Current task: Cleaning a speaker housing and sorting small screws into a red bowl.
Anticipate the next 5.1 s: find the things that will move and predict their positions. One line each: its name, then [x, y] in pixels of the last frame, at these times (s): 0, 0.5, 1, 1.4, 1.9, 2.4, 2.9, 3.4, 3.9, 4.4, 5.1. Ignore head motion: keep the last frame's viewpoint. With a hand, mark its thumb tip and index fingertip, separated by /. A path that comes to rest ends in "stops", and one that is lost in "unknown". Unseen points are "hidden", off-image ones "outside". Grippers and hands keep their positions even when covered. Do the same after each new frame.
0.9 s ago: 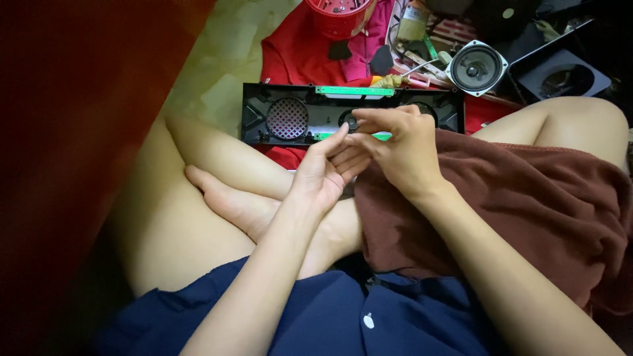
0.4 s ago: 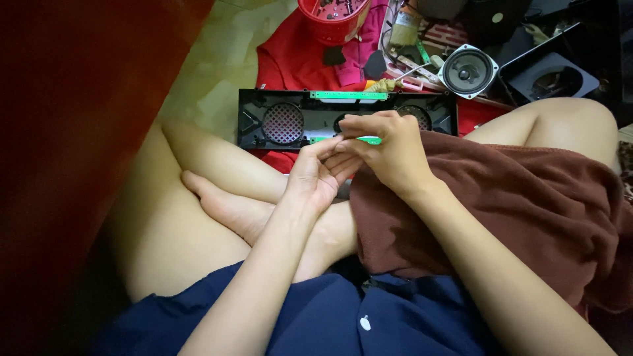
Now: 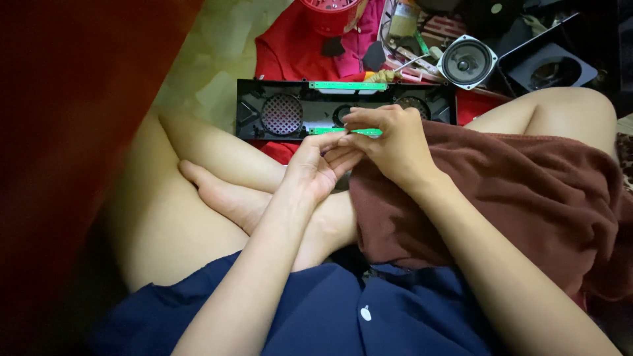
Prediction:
small dark screw: [347, 133] [349, 128] [350, 127] [329, 104] [305, 78] stops
left hand: [342, 130]/[343, 135] [346, 128]/[346, 132] [347, 126]/[351, 132] [322, 121]/[355, 130] [320, 121]/[353, 130] [319, 120]/[353, 131] [317, 120]/[353, 129] [320, 121]/[354, 126] [318, 122]/[354, 127] [315, 113]/[345, 118] [336, 119]/[368, 123]
right hand: [351, 141]/[345, 123] [356, 135]/[351, 130] [358, 135]/[355, 127] [329, 89]/[328, 86] [317, 84]/[311, 83] [316, 82]/[312, 79] [318, 83]/[311, 82] [313, 81]/[318, 83] [311, 83]/[317, 82] [321, 86]/[323, 70] [338, 153]/[342, 146]

